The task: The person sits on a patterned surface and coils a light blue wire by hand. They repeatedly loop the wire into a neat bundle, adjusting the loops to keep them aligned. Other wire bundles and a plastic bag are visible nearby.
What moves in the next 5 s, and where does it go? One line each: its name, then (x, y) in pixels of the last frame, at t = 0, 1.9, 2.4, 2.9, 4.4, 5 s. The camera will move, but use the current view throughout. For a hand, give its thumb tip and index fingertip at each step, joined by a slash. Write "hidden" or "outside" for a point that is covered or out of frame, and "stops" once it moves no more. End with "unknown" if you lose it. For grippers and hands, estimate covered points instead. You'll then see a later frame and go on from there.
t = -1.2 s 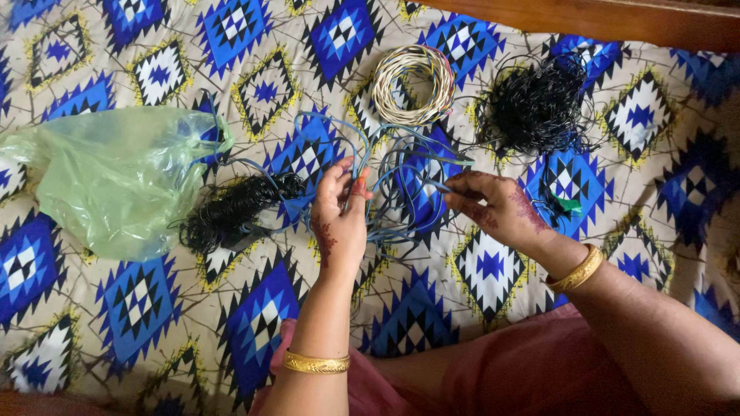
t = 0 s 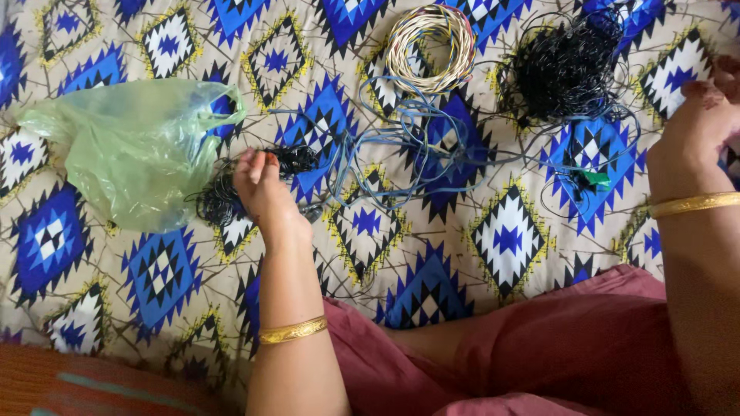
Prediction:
light blue wire: (399, 156) (438, 146) (358, 140) (387, 146) (432, 162) (434, 161)
left hand: (273, 162)/(252, 152) (424, 188)/(394, 170) (299, 164)/(266, 153) (309, 186)/(286, 161) (491, 223)/(486, 219) (431, 184)/(404, 149)
right hand: (714, 72)/(705, 70) (430, 70)/(425, 63) unknown

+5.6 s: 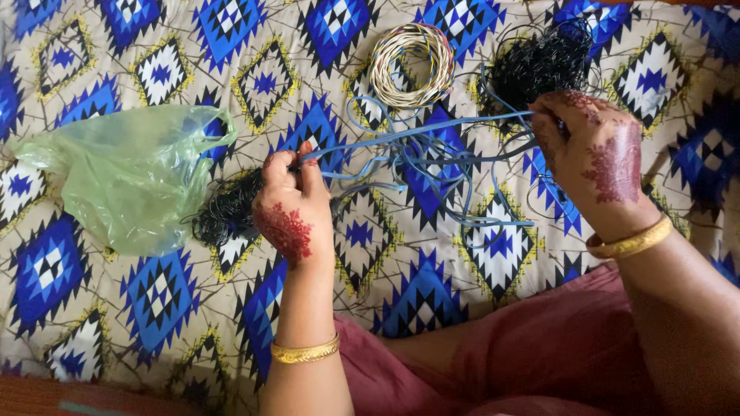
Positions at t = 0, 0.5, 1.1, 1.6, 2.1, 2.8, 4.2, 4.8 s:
light blue wire: (422, 162) (443, 174) (397, 167) (387, 179) (395, 187) (346, 156) (369, 131) (363, 123)
left hand: (311, 148)/(299, 157) (367, 154)/(371, 145) (236, 160)/(228, 143) (389, 200)/(366, 177) (432, 255)/(429, 212) (317, 152)/(315, 150) (424, 179)/(415, 176) (333, 146)/(355, 158)
right hand: (532, 117)/(535, 111) (548, 125)/(534, 126) (692, 69)/(645, 80) (604, 86)/(589, 103) (540, 160)/(523, 144) (647, 67)/(607, 114) (485, 170)/(472, 166) (482, 161)/(491, 150)

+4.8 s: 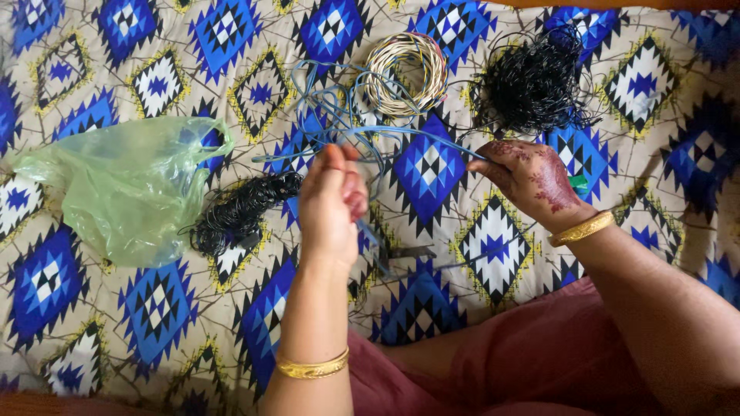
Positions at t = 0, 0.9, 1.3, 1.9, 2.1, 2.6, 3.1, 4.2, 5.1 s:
light blue wire: (358, 129) (363, 133) (374, 141) (386, 153) (391, 154) (396, 144) (385, 142) (347, 145) (411, 162)
left hand: (328, 152)/(350, 163) (332, 154)/(348, 144) (416, 207)/(432, 202) (404, 180)/(415, 226) (377, 164)/(394, 190) (367, 158)/(385, 175) (332, 151)/(359, 171) (176, 174)/(204, 176) (433, 195)/(439, 224)
right hand: (477, 164)/(485, 154) (449, 203)/(445, 194) (438, 227)/(437, 208) (474, 163)/(449, 171) (479, 151)/(463, 177) (482, 148)/(457, 167) (475, 154)/(468, 184) (518, 140)/(523, 141) (449, 205)/(455, 183)

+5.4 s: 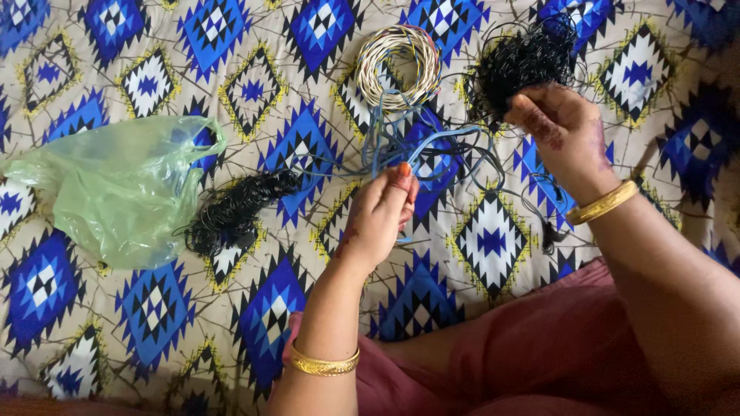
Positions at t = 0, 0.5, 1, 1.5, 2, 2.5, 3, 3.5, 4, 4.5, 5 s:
light blue wire: (416, 150) (409, 138) (385, 118) (414, 144) (446, 142) (444, 189) (443, 166) (442, 178) (417, 161) (437, 197) (434, 186)
left hand: (405, 170)/(411, 203) (355, 150)/(375, 179) (83, 235)/(131, 222) (292, 140)/(325, 165) (433, 200)/(426, 233) (399, 182)/(416, 188) (410, 183)/(416, 192) (411, 177)/(421, 187) (353, 150)/(367, 160) (383, 168)/(420, 207) (372, 155)/(399, 183)
right hand: (509, 122)/(507, 113) (480, 150)/(472, 163) (680, 56)/(663, 67) (558, 97)/(575, 54) (434, 227)/(422, 171) (452, 171)/(456, 158) (451, 174)/(457, 129) (473, 138)/(465, 158) (478, 132)/(472, 162) (476, 155)/(480, 187) (477, 153)/(464, 179)

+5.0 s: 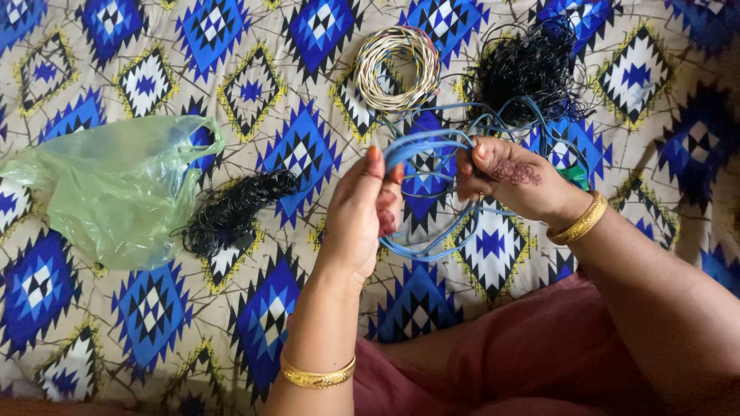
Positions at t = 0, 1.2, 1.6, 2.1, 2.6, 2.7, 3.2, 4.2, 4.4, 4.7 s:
light blue wire: (434, 185) (437, 179) (344, 143) (284, 140) (424, 161) (434, 161) (449, 185) (393, 167) (371, 166) (293, 155)
left hand: (370, 153)/(398, 181) (392, 169)/(406, 192) (250, 138)/(277, 144) (180, 165)/(207, 165) (401, 165)/(414, 182) (413, 171)/(424, 190) (430, 195)/(424, 214) (314, 141)/(339, 158) (288, 143)/(310, 158) (191, 161)/(215, 168)
right hand: (478, 152)/(463, 178) (478, 137)/(474, 147) (469, 152)/(464, 142) (468, 146)/(462, 139) (437, 224)/(439, 207) (440, 218)/(446, 198) (459, 183)/(452, 154) (486, 149)/(492, 147) (488, 145)/(491, 138) (508, 116)/(505, 113)

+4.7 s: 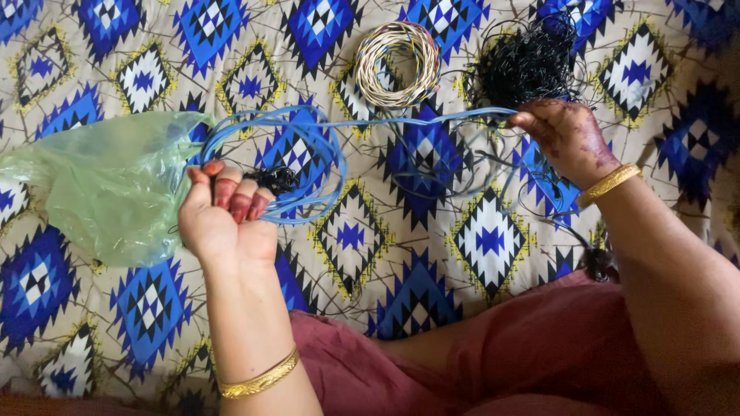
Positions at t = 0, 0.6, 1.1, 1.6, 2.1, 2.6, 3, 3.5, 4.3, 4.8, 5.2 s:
light blue wire: (295, 156) (410, 176) (374, 157) (300, 133) (373, 159) (446, 205) (432, 188) (426, 183) (429, 184) (428, 184) (433, 180)
left hand: (194, 161)/(217, 169) (377, 155)/(393, 171) (295, 146)/(309, 165) (218, 150)/(252, 157) (372, 165)/(373, 172) (421, 201)/(416, 227) (384, 159)/(387, 190) (391, 160)/(392, 189) (395, 158)/(396, 188) (395, 158)/(396, 190) (407, 166)/(407, 188)
right hand: (508, 120)/(505, 117) (440, 225)/(437, 214) (555, 80)/(556, 82) (446, 184)/(451, 178) (443, 241)/(429, 230) (465, 180)/(445, 143) (456, 185)/(438, 180) (447, 179)/(435, 176) (448, 179)/(440, 175) (447, 180)/(440, 175) (452, 176)/(446, 171)

